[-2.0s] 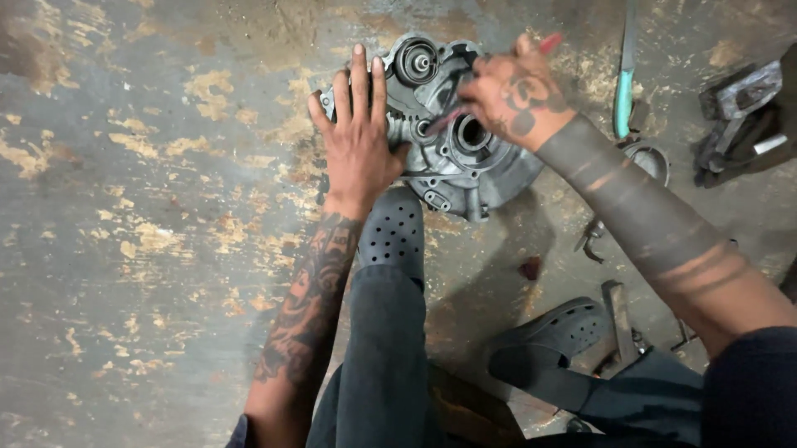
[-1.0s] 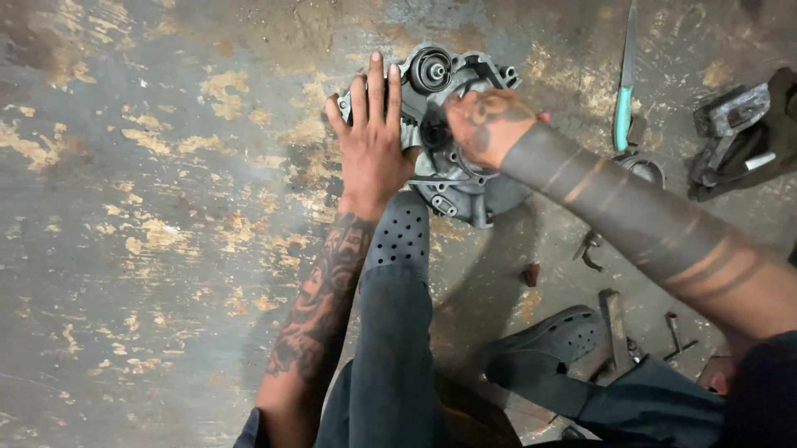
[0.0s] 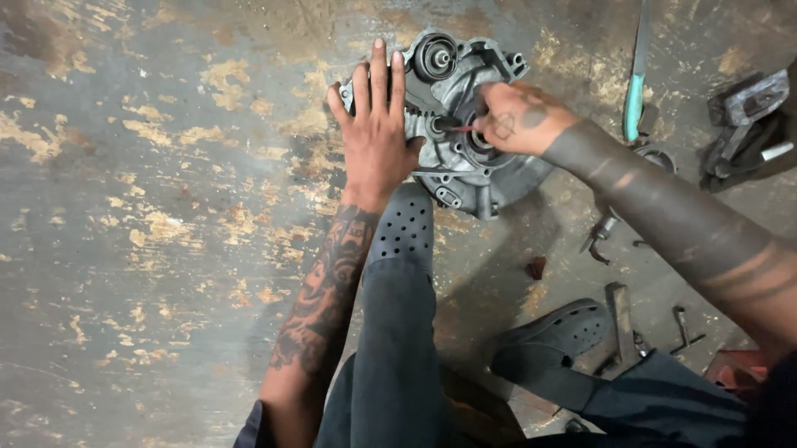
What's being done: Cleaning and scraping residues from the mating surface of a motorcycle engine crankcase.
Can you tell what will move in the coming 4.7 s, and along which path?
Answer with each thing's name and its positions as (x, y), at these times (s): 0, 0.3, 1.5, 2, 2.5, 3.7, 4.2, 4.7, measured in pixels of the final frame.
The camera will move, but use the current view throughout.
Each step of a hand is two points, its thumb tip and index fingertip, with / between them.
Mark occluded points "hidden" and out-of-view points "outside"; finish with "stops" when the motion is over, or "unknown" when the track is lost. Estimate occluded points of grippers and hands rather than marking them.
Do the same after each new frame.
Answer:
red-handled toothbrush: (483, 127) (501, 119) (477, 142) (473, 149) (484, 181) (443, 192) (441, 172) (433, 192)
left hand: (416, 137)/(393, 54) (414, 135)/(391, 53) (409, 135)/(389, 54) (413, 136)/(388, 54) (409, 138)/(393, 59) (374, 120)/(397, 65) (372, 123)/(383, 73) (346, 152)/(333, 126)
right hand: (476, 134)/(492, 127) (478, 125)/(469, 101) (480, 142)/(479, 146) (469, 149)/(473, 165) (481, 178)/(464, 142) (443, 199)/(437, 164) (438, 191)/(450, 138) (424, 203)/(423, 171)

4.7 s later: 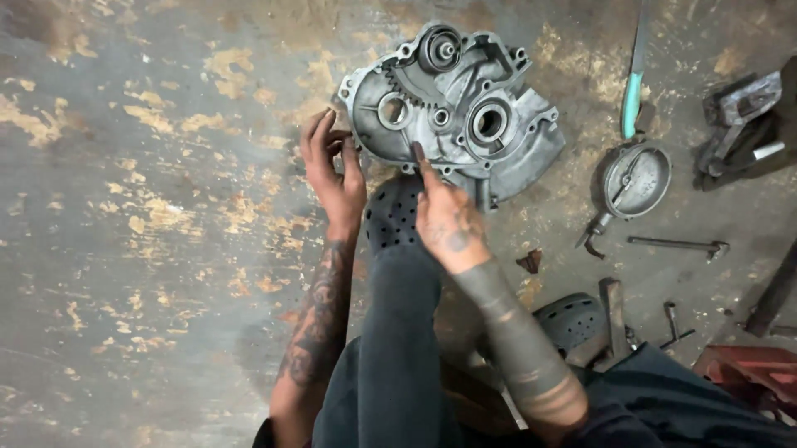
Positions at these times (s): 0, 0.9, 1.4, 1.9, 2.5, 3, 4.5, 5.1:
red-handled toothbrush: (432, 184) (436, 175) (445, 166) (412, 141) (426, 167) (393, 137) (403, 153) (408, 143)
left hand: (345, 140)/(333, 113) (354, 149)/(342, 130) (353, 150)/(349, 137) stops
right hand: (423, 194)/(423, 163) (432, 186)/(421, 154) (449, 172)/(419, 150) (427, 157)/(389, 130) (430, 172)/(410, 141) (394, 152)/(383, 118) (405, 154)/(383, 127) (415, 151)/(392, 127)

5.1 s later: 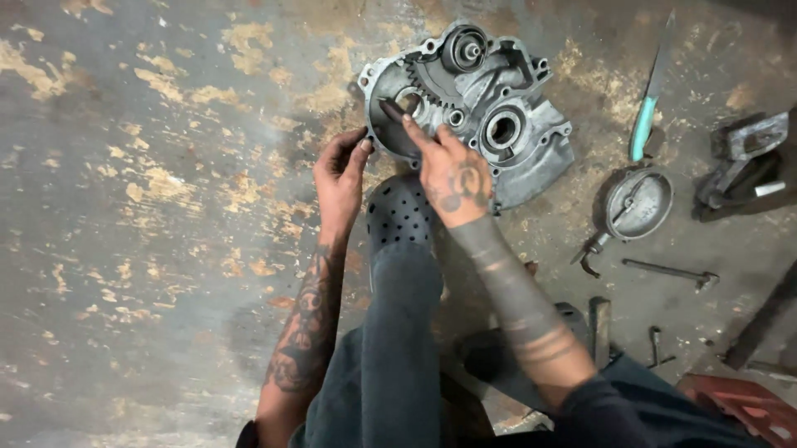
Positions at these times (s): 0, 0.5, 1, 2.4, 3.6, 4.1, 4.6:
red-handled toothbrush: (423, 139) (430, 150) (459, 148) (477, 179) (472, 183) (514, 186) (489, 173)
left hand: (369, 142)/(365, 129) (365, 141)/(360, 128) (361, 141)/(358, 127) (362, 143)/(359, 132) (365, 150)/(359, 131) (445, 143)/(467, 128) (430, 142)/(459, 122)
right hand: (429, 149)/(409, 122) (434, 155)/(414, 130) (459, 162)/(438, 142) (478, 187)/(461, 168) (478, 187)/(464, 166) (507, 185)/(490, 161) (492, 180)/(477, 152)

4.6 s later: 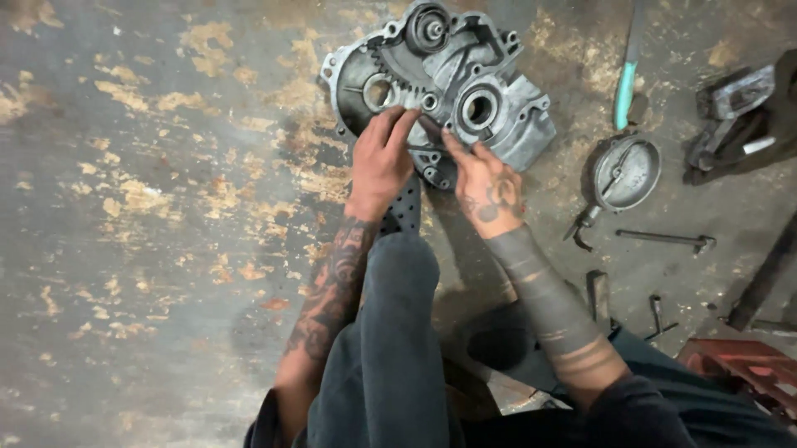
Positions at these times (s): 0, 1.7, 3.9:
red-handled toothbrush: (463, 154) (492, 156) (462, 163)
grey metal engine crankcase half: (438, 100) (438, 92) (422, 102)
left hand: (399, 128)/(423, 105) (393, 137)/(418, 103) (401, 164)/(404, 144)
right hand: (467, 161)/(449, 134) (482, 165)/(463, 148) (464, 174)/(461, 160)

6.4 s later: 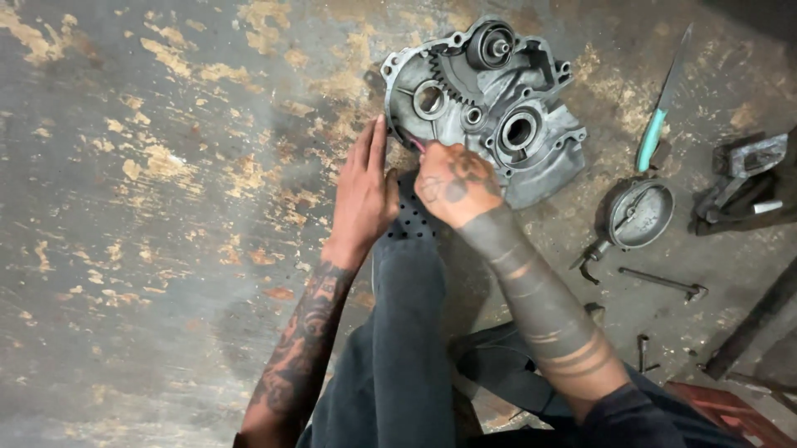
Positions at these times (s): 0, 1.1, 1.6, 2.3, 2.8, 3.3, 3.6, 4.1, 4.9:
red-handled toothbrush: (436, 158) (429, 146) (428, 153) (585, 192) (602, 158) (622, 74) (617, 65) (609, 94) (582, 94)
grey metal engine crankcase half: (482, 116) (477, 116) (483, 116) (485, 98) (479, 99) (467, 99) (471, 99) (467, 90) (468, 85)
left hand: (392, 172)/(381, 117) (378, 127)/(373, 99) (374, 126)/(376, 104) (457, 167)/(464, 151) (487, 143)/(517, 123) (486, 104)/(508, 40) (488, 104)/(506, 41) (489, 134)/(507, 74) (491, 140)/(509, 80)
right hand: (424, 163)/(435, 167) (417, 115)/(407, 123) (418, 151)/(417, 150) (571, 189)/(566, 183) (595, 146)/(595, 143) (600, 66)/(602, 69) (603, 64)/(604, 70) (584, 85)/(592, 88) (563, 94)/(571, 97)

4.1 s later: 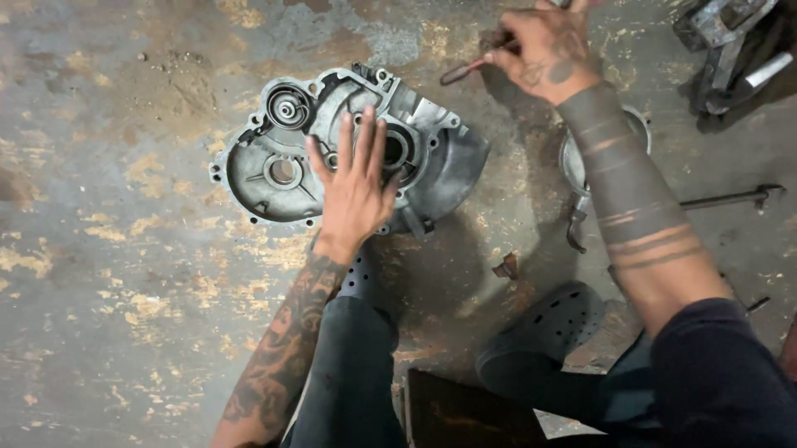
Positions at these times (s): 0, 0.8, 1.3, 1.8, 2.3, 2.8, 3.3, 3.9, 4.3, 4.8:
red-handled toothbrush: (501, 55) (470, 75) (468, 71) (480, 47) (495, 53) (459, 90) (440, 111) (467, 83) (407, 145) (430, 183)
left hand: (399, 170)/(376, 116) (403, 176)/(379, 122) (405, 177)/(380, 122) (404, 178)/(379, 123) (402, 177)/(374, 125) (388, 176)/(370, 141) (353, 185)/(338, 167) (357, 193)/(350, 170) (367, 198)/(361, 176) (363, 196)/(357, 178)
right hand: (467, 66)/(482, 59) (451, 88)/(465, 83) (450, 91)/(468, 83) (466, 71)/(473, 59) (487, 64)/(484, 44) (435, 92)/(450, 85) (427, 109)/(439, 103) (443, 84)/(459, 74) (404, 143)/(412, 144) (429, 182)/(437, 173)

